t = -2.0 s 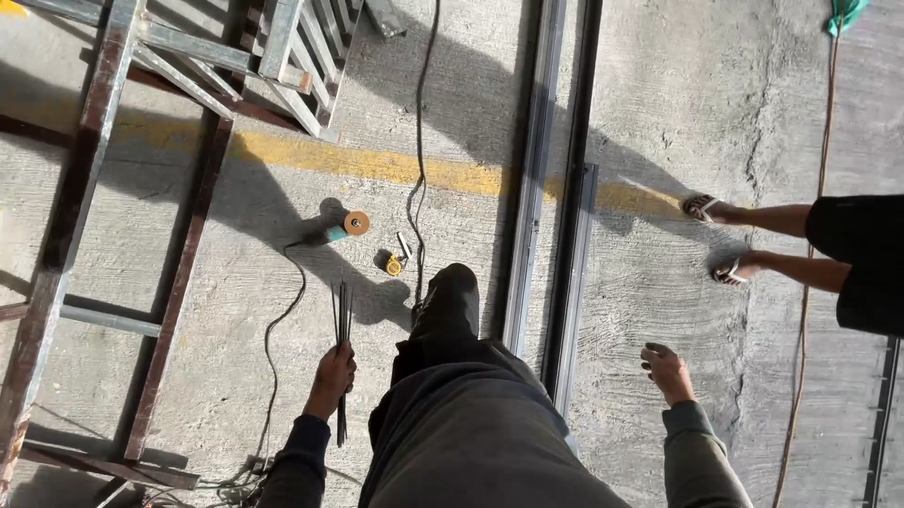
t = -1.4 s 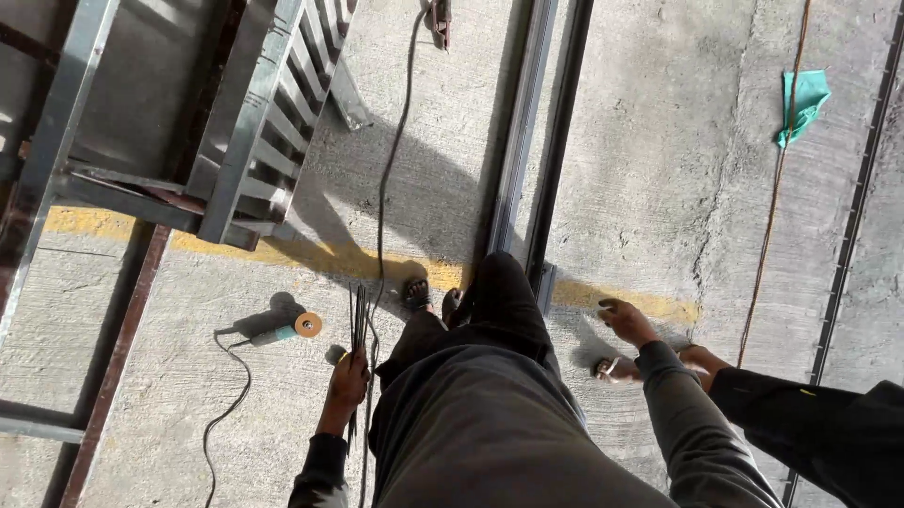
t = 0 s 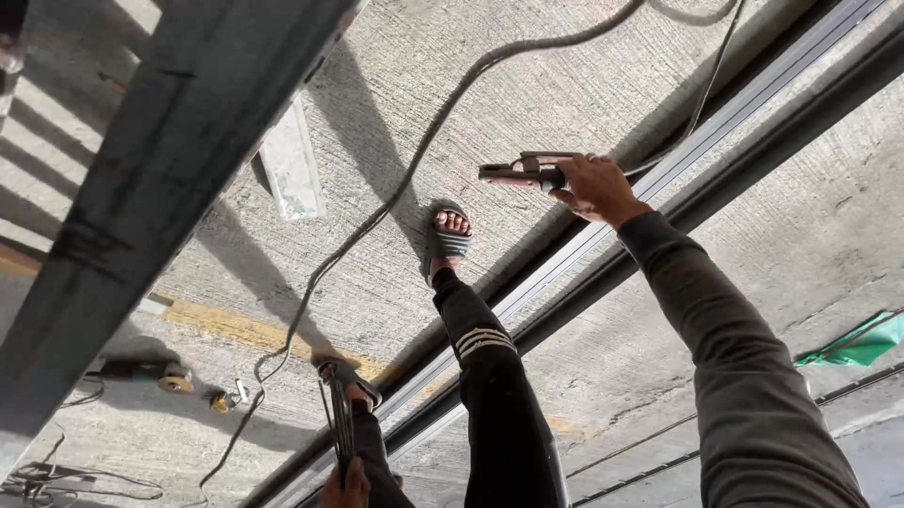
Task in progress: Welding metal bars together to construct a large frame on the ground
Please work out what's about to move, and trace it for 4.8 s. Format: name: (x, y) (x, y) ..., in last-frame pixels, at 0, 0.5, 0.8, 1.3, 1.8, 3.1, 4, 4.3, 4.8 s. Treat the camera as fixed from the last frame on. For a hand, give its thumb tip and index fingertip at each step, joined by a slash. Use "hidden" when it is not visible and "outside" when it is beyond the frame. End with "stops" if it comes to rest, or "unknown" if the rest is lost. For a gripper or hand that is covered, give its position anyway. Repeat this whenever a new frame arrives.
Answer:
bunch of welding rods: (340, 437) outside outside outside (102, 412) (75, 441) (58, 497) (63, 482) (77, 468)
welding electrode holder with cable: (540, 172) hidden outside outside outside outside outside outside outside
left hand: (363, 444)/(367, 450) outside outside outside (73, 400)/(87, 394) (23, 434)/(73, 428) (23, 493)/(63, 488) (37, 480)/(67, 470) (51, 468)/(90, 449)
right hand: (552, 195)/(557, 170) outside outside outside outside outside outside outside outside

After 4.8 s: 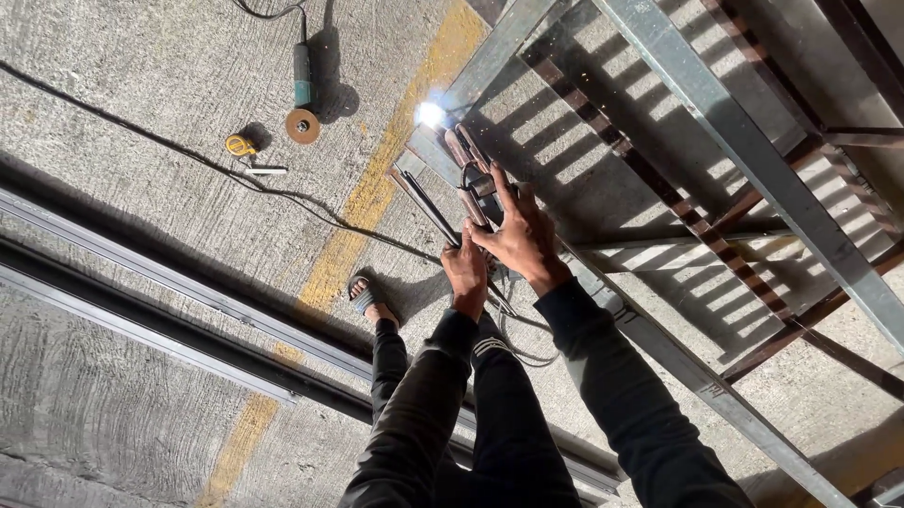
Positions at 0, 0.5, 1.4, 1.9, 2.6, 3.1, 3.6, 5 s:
bunch of welding rods: (442, 226) (437, 226) (435, 233) (437, 236) (437, 238) (440, 238) (441, 239) (252, 292)
welding electrode holder with cable: (475, 181) (471, 179) (470, 181) (471, 185) (474, 185) (475, 185) (475, 187) (536, 344)
left hand: (467, 228)/(470, 245) (454, 223)/(465, 242) (453, 230)/(461, 252) (453, 233)/(462, 256) (463, 237)/(472, 258) (456, 235)/(468, 260) (457, 234)/(473, 265) (252, 277)/(263, 286)
right hand: (467, 222)/(495, 162) (459, 227)/(493, 162) (461, 229)/(491, 164) (462, 235)/(493, 169) (468, 236)/(495, 171) (469, 237)/(498, 173) (469, 235)/(499, 173) (515, 370)/(548, 320)

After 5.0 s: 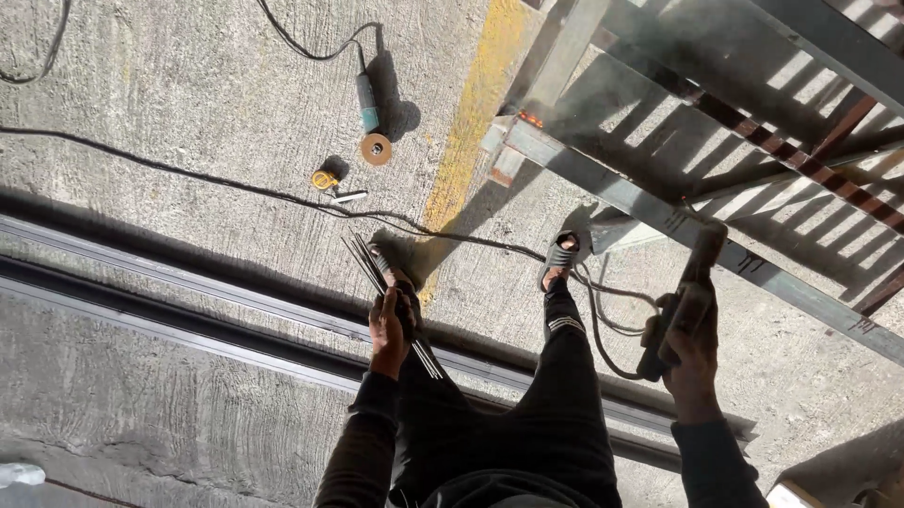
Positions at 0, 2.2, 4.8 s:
bunch of welding rods: (391, 303) (146, 52) hidden
welding electrode holder with cable: (685, 299) hidden (130, 155)
teal angle grinder: (369, 116) (161, 35) hidden
left hand: (389, 290)/(398, 297) (139, 64)/(145, 80) outside

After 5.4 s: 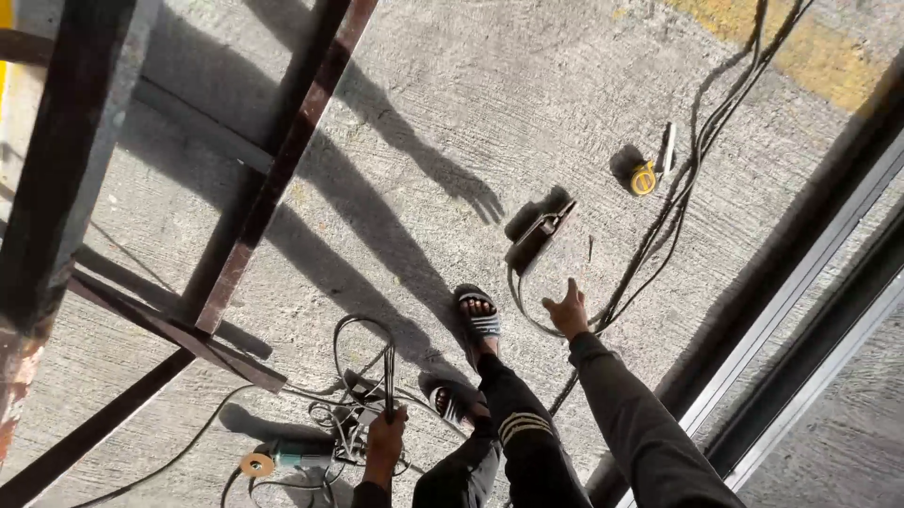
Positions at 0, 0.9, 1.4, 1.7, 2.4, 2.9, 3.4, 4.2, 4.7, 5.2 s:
bunch of welding rods: (388, 395) outside outside (522, 371) outside outside hidden outside hidden hidden
left hand: (404, 406)/(407, 421) outside outside (550, 401)/(525, 432) unknown
right hand: (542, 300)/(571, 276) outside outside outside outside outside unknown

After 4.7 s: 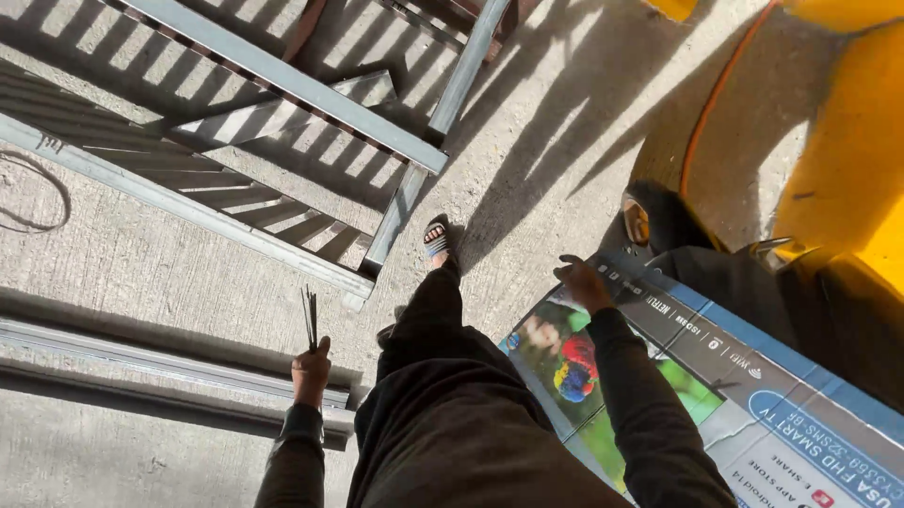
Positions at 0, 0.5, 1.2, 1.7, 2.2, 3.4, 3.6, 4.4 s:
bunch of welding rods: (311, 332) (374, 316) (417, 261) (410, 249) (420, 248) (289, 227) (311, 232) (244, 207)
large slatted metal frame: (261, 99) (261, 99) (261, 99) (261, 99) (261, 99) outside outside outside
left hand: (325, 336)/(327, 358) (392, 314)/(385, 305) (405, 249)/(407, 248) (397, 229)/(417, 244) (397, 235)/(424, 242) (271, 209)/(295, 212) (281, 206)/(297, 209) (206, 178)/(227, 179)
right hand: (551, 278)/(557, 262) (513, 132)/(518, 124) (479, 51)/(490, 62) unknown

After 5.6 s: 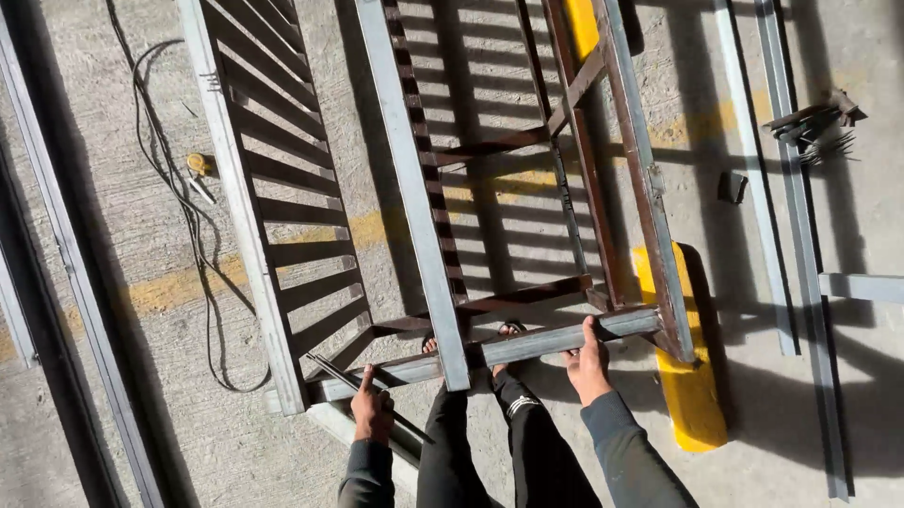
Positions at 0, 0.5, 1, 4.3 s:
bunch of welding rods: (367, 395) (378, 366) (388, 481) outside
large slatted metal frame: (431, 176) (456, 235) (546, 184) (546, 184)
left hand: (371, 365)/(376, 367) (385, 345)/(387, 361) (404, 478)/(409, 491) outside
right hand: (591, 316)/(587, 323) (584, 299)/(584, 309) (541, 384)/(550, 388) unknown

